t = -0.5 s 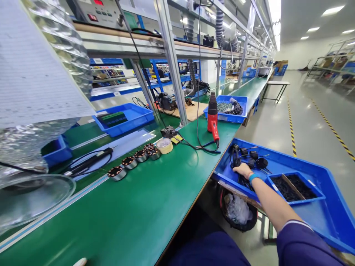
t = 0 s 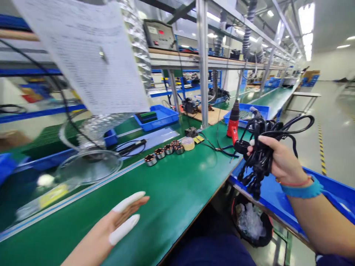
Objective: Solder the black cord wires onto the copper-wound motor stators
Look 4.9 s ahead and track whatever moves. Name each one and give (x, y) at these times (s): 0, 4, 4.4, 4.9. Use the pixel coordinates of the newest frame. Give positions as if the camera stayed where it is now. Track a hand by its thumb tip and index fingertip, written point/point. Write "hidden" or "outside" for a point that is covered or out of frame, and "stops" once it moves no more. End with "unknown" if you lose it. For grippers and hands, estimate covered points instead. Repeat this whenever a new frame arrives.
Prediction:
black power cord with round cap: hidden (102, 193) (95, 188) (91, 196)
black power cord with round cap: hidden (51, 211) (51, 211) (76, 222)
left hand: (134, 216)/(142, 197) outside outside outside
right hand: (258, 139)/(255, 141) (155, 189)/(155, 178) (91, 193)/(102, 191) (95, 199)/(103, 195)

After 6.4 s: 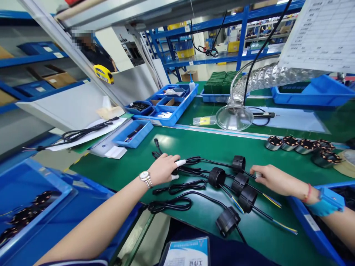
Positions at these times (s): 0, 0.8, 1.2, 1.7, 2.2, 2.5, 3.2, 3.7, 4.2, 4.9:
black power cord with round cap: (239, 163) (237, 160) (239, 170) (240, 171) (239, 171) (239, 171) (239, 171) (239, 172) (239, 172) (238, 174)
small blue bin of black sleeves: (330, 220) (330, 220) (330, 220) (348, 221) (354, 216) stops
left hand: (177, 176)/(185, 163) (191, 157)/(197, 153) (252, 164)/(245, 170) (246, 167)/(241, 172) (244, 167)/(244, 170) (244, 166)/(244, 169) (244, 167)/(242, 170) (244, 167)/(244, 169) (244, 167)/(245, 168) (249, 170)/(251, 171)
right hand: (257, 178)/(252, 178) (257, 165)/(252, 166) (294, 159)/(287, 160) outside/(342, 217) (330, 202)/(316, 195) (319, 195)/(307, 193) (320, 217)/(310, 213) (337, 214)/(328, 212) (337, 213)/(326, 211) (258, 173)/(252, 175)

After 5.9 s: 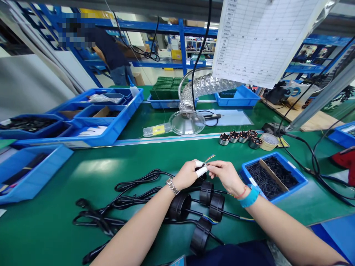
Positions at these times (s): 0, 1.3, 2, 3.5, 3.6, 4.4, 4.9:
right hand: (207, 167)/(206, 167) (209, 164)/(210, 166) (219, 156)/(214, 153) (223, 156)/(222, 144) (223, 156)/(222, 143) (223, 155)/(214, 142) (215, 164)/(203, 151)

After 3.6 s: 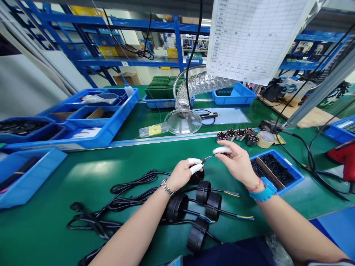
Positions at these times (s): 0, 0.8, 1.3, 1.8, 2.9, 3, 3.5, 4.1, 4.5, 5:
black power cord with round cap: (198, 174) (198, 175) (199, 176) (194, 172) (172, 146) stops
black power cord with round cap: (203, 191) (203, 191) (203, 191) (203, 191) (206, 191) (205, 191) (205, 194) (197, 177) (193, 178) (194, 180)
left hand: (203, 166)/(203, 171) (203, 168)/(204, 174) (203, 169)/(204, 173) (146, 177)/(153, 166) (119, 217)/(130, 203) (118, 217)/(126, 210) (127, 203)/(131, 198) (117, 200)/(119, 199) (201, 175)/(205, 166) (203, 173)/(205, 170)
right hand: (218, 155)/(217, 142) (219, 153)/(209, 140) (211, 163)/(198, 150) (201, 176)/(193, 170) (209, 186)/(207, 182) (214, 191)/(211, 187) (213, 195)/(219, 204) (218, 175)/(214, 177) (210, 162)/(208, 165) (261, 176)/(257, 176)

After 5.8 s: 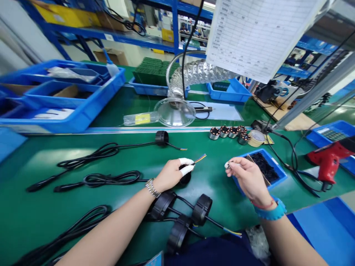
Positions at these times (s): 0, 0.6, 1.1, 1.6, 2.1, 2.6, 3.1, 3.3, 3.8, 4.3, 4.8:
black power cord with round cap: (185, 175) (183, 177) (183, 178) (181, 182) (182, 182) (182, 182) (181, 184) (182, 185) (182, 181) (183, 178) (184, 178)
small black heat-shrink sleeve: (228, 167) (206, 159) (196, 163) hidden hidden hidden hidden hidden hidden hidden hidden
left hand: (193, 168)/(195, 168) (193, 169)/(194, 169) (192, 168)/(194, 169) (190, 168)/(192, 175) (191, 169)/(192, 176) (192, 170)/(192, 177) (192, 171)/(192, 178) (192, 173)/(192, 179) (193, 172)/(195, 169) stops
right hand: (230, 164)/(229, 163) (210, 159)/(209, 157) (198, 164)/(198, 163) (211, 155)/(214, 149) (211, 155)/(214, 145) (210, 156)/(213, 144) (210, 161)/(204, 145) (201, 169)/(194, 153) (243, 166)/(241, 168) (243, 165)/(241, 166) (214, 161)/(213, 160)

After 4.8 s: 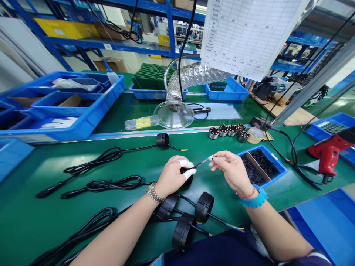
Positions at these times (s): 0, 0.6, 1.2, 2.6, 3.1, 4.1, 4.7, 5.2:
black power cord with round cap: (186, 177) (186, 176) (186, 173) (168, 144) stops
black power cord with round cap: (167, 207) (167, 207) (167, 207) (165, 207) (167, 172) (177, 180) (177, 180) (179, 182)
small black heat-shrink sleeve: (211, 159) (212, 160) (195, 161) hidden hidden hidden hidden hidden
left hand: (195, 170)/(194, 168) (194, 169)/(192, 169) (194, 164)/(192, 162) (91, 224)/(102, 220) (145, 183)/(151, 168) (188, 169)/(189, 175) (187, 170)/(190, 171) (187, 171)/(186, 176)
right hand: (214, 158)/(213, 158) (212, 159)/(212, 159) (195, 162)/(197, 164) (179, 207)/(168, 203) (168, 166)/(169, 173) (192, 161)/(191, 165) (193, 161)/(191, 161) (190, 162)/(188, 164)

